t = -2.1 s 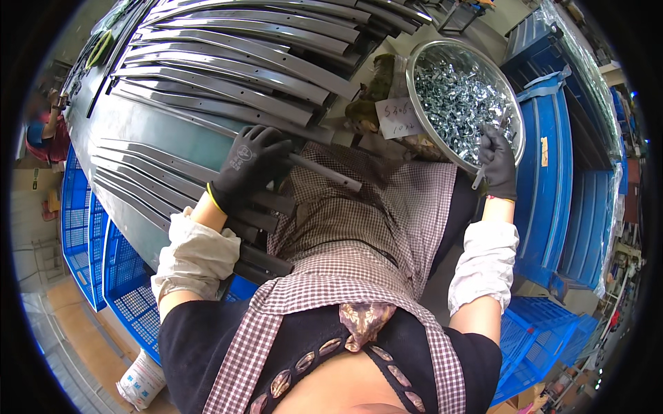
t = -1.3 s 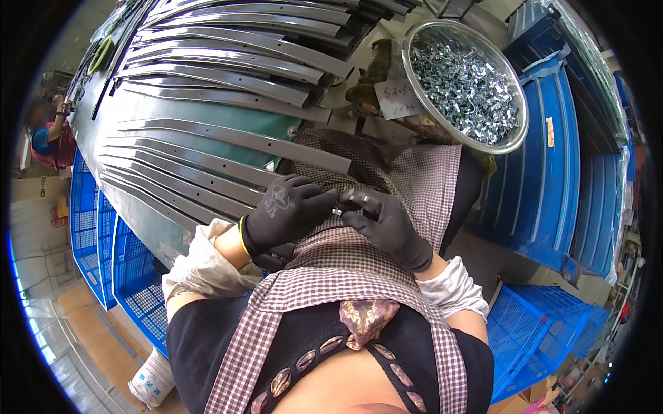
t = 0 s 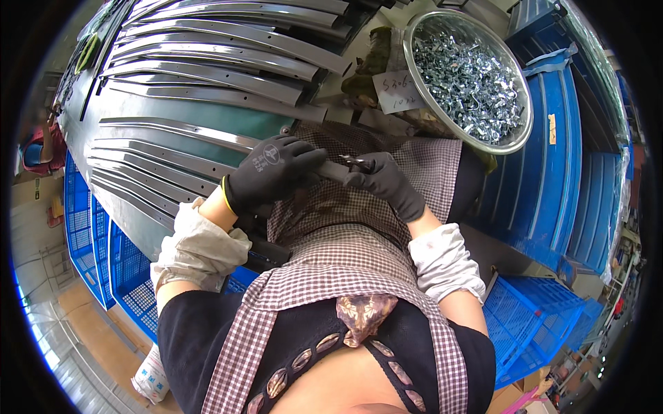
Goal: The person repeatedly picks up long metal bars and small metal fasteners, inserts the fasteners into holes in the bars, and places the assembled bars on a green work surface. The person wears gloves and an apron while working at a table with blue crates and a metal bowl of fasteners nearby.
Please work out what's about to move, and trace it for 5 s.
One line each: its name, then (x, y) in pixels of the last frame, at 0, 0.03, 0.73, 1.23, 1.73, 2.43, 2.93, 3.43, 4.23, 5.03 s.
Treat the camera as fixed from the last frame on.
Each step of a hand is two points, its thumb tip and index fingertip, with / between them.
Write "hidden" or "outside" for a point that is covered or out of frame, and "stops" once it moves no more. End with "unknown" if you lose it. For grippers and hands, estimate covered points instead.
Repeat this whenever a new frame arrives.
long curved metal bar: (218, 137) (218, 137) (218, 140) (205, 142) (166, 165) stops
long curved metal bar: (209, 92) (209, 92) (209, 92) (209, 92) (209, 92) (208, 124) (213, 126) (211, 126) (214, 128) (220, 130)
slim metal insertion tool: (357, 161) (353, 160) (363, 183) (418, 158) (476, 107) (487, 100) (495, 118) (352, 187) (367, 160) (372, 178)
small silver fastener: (346, 181) (343, 182) (330, 181) (319, 181) hidden hidden hidden hidden hidden hidden
small silver fastener: hidden hidden hidden hidden hidden hidden (479, 119) (338, 202) (351, 181) hidden
left hand: (311, 179)/(323, 156) (311, 179)/(323, 156) (313, 179)/(325, 154) (301, 171)/(309, 151) (211, 147)/(209, 137) (277, 160)/(293, 136) (283, 155)/(293, 131) (330, 217)/(343, 189) (307, 165)/(321, 139) (314, 173)/(325, 149)
right hand: (347, 178)/(349, 178) (349, 176)/(352, 179) (365, 194)/(371, 195) (410, 162)/(421, 164) (468, 106)/(473, 99) (473, 101)/(478, 105) (485, 104)/(477, 116) (335, 216)/(331, 199) (351, 187)/(350, 165) (377, 186)/(380, 190)

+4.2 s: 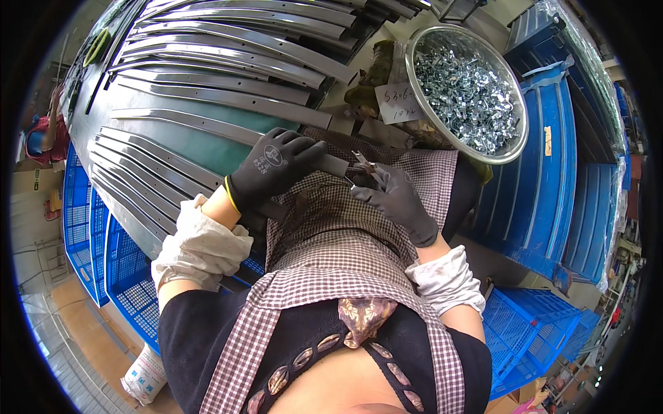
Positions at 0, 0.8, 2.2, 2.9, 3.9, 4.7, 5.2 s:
long curved metal bar: (223, 128) (230, 130) (181, 149) stops
long curved metal bar: (220, 94) (220, 94) (220, 94) (226, 124) (232, 131) stops
slim metal insertion tool: (368, 167) (372, 184) (466, 122) (457, 130) (352, 185) (363, 179) (366, 167)
small silver fastener: hidden hidden hidden (440, 149) (342, 222) (353, 193) (342, 188)
left hand: (310, 170)/(325, 145) (316, 177)/(328, 155) (257, 136)/(263, 112) (305, 152)/(306, 138) (321, 219)/(339, 203) (315, 182)/(333, 155) (318, 182)/(330, 155)
right hand: (352, 192)/(351, 171) (376, 192)/(379, 197) (464, 122)/(466, 117) (445, 138)/(445, 126) (341, 224)/(341, 210) (354, 198)/(355, 182) (366, 182)/(369, 185)

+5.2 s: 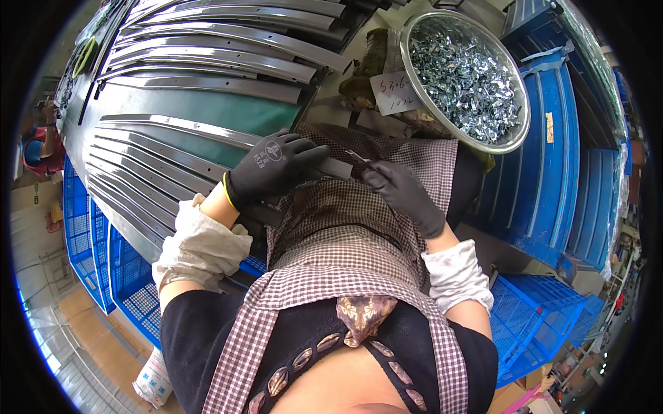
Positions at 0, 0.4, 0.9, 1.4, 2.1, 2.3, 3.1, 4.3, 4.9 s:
long curved metal bar: (220, 134) (218, 132) (205, 133) (161, 145) (168, 145) stops
long curved metal bar: (201, 84) (201, 84) (201, 84) (201, 84) (205, 106) (215, 116) (228, 118) (224, 121) (222, 124)
slim metal insertion tool: (365, 161) (366, 183) (403, 164) (471, 109) (494, 106) (503, 110) (353, 208) (360, 153) (371, 177)
small silver fastener: (340, 185) (330, 181) (317, 177) hidden hidden hidden hidden hidden hidden
small silver fastener: hidden hidden hidden hidden hidden (486, 103) (335, 206) hidden hidden
left hand: (314, 179)/(326, 151) (315, 175)/(326, 150) (296, 168)/(307, 142) (226, 161)/(225, 150) (283, 127)/(289, 112) (304, 141)/(306, 129) (326, 212)/(340, 192) (315, 166)/(332, 139) (316, 169)/(333, 143)
right hand: (365, 178)/(368, 180) (372, 191)/(374, 194) (403, 172)/(410, 169) (464, 117)/(474, 105) (481, 104)/(483, 103) (486, 105)/(486, 102) (350, 219)/(343, 204) (350, 171)/(353, 168) (384, 185)/(384, 187)

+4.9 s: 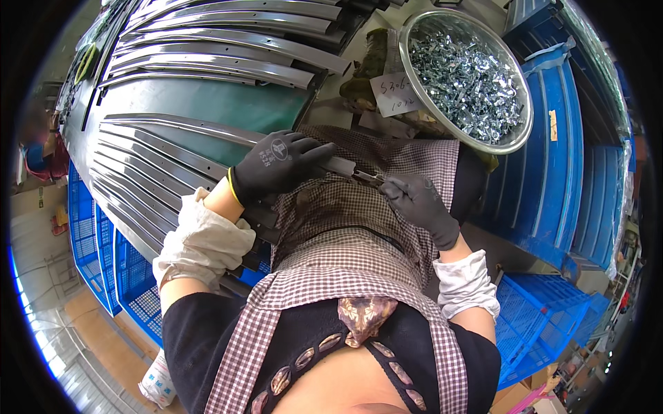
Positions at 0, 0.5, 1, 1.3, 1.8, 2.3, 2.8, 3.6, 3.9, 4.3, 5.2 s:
long curved metal bar: (222, 131) (218, 134) (172, 144) (164, 160) (170, 164) stops
long curved metal bar: hidden hidden hidden (200, 68) (197, 63) (215, 122) (217, 128) (217, 128) stops
slim metal insertion tool: (372, 180) (361, 177) (479, 119) (479, 104) (486, 109) (469, 116) (343, 225) (362, 160) (356, 144) (366, 153) (383, 170)
small silver fastener: hidden hidden hidden hidden hidden (456, 110) (339, 187) (352, 179) hidden hidden (324, 176)
left hand: (317, 173)/(333, 147) (315, 174)/(332, 149) (213, 127)/(214, 132) (202, 139)/(201, 142) (250, 84)/(251, 56) (278, 155)/(292, 130) (330, 216)/(336, 196) (315, 166)/(330, 140) (315, 173)/(331, 149) (316, 167)/(330, 143) (312, 176)/(327, 154)
right hand: (385, 188)/(385, 190) (368, 183)/(376, 183) (466, 121)/(474, 111) (466, 114)/(476, 106) (480, 106)/(485, 103) (455, 119)/(453, 106) (348, 214)/(348, 199) (347, 188)/(355, 163) (348, 174)/(347, 167) (361, 168)/(367, 170) (391, 179)/(401, 178)

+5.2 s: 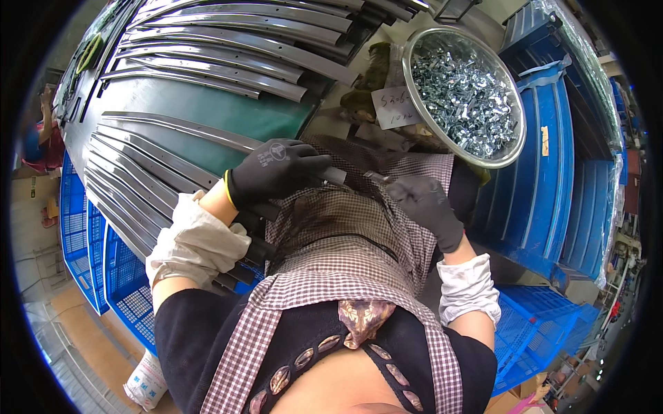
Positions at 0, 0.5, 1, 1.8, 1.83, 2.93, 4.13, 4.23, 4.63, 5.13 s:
long curved metal bar: (219, 136) (177, 148) stops
long curved metal bar: (182, 77) (182, 77) (178, 79) (223, 116) (226, 116) (235, 119) (234, 123) (233, 123) stops
slim metal insertion tool: (381, 180) (475, 125) (485, 125) (428, 145) (421, 148) (381, 167) (375, 181) (374, 181) (374, 181) (381, 181)
small silver fastener: hidden hidden hidden (414, 147) (407, 151) (363, 184) hidden hidden hidden (344, 176)
left hand: (312, 183)/(328, 162) (229, 168)/(235, 154) (238, 105)/(240, 80) (327, 161)/(334, 137) (330, 164)/(338, 138) (330, 169)/(350, 141) (321, 169)/(338, 145) (321, 168)/(338, 145) (323, 169)/(336, 146) (325, 175)/(340, 151)
right hand: (389, 189)/(398, 188) (464, 134)/(476, 119) (474, 124)/(478, 126) (417, 158)/(405, 154) (411, 162)/(399, 159) (362, 190)/(364, 169) (384, 189)/(381, 190) (385, 190)/(381, 192) (382, 190)/(380, 193) (389, 186)/(400, 188)

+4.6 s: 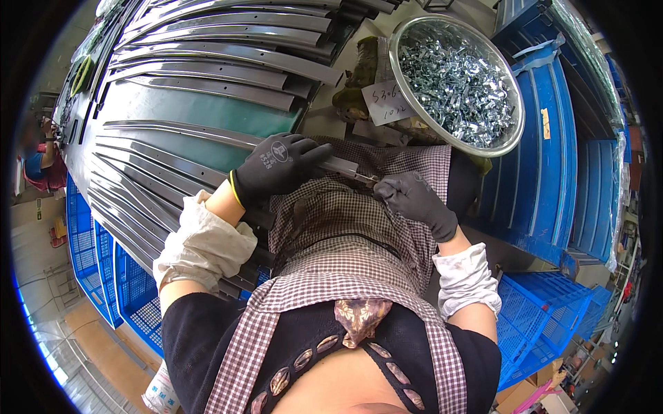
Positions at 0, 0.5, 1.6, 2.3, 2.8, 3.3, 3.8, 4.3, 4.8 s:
long curved metal bar: (223, 136) (219, 138) (170, 161) stops
long curved metal bar: (205, 87) (205, 87) (203, 89) (225, 122) (233, 124) (233, 124) (230, 130) stops
slim metal insertion tool: (370, 180) (377, 180) (480, 113) (464, 123) (378, 173) (354, 190) (364, 153) (377, 163) (365, 176)
small silver fastener: hidden hidden hidden (438, 130) (351, 197) (346, 213) hidden hidden hidden
left hand: (317, 173)/(328, 148) (319, 178)/(333, 153) (244, 117)/(249, 87) (314, 151)/(316, 134) (337, 215)/(346, 198) (333, 208)/(342, 190) (319, 171)/(333, 146) stops
right hand: (379, 189)/(377, 192) (385, 185)/(397, 185) (468, 110)/(470, 114) (447, 125)/(443, 126) (354, 201)/(355, 190) (347, 225)/(355, 189) (359, 182)/(357, 173) (379, 174)/(387, 179) (370, 182)/(380, 184)

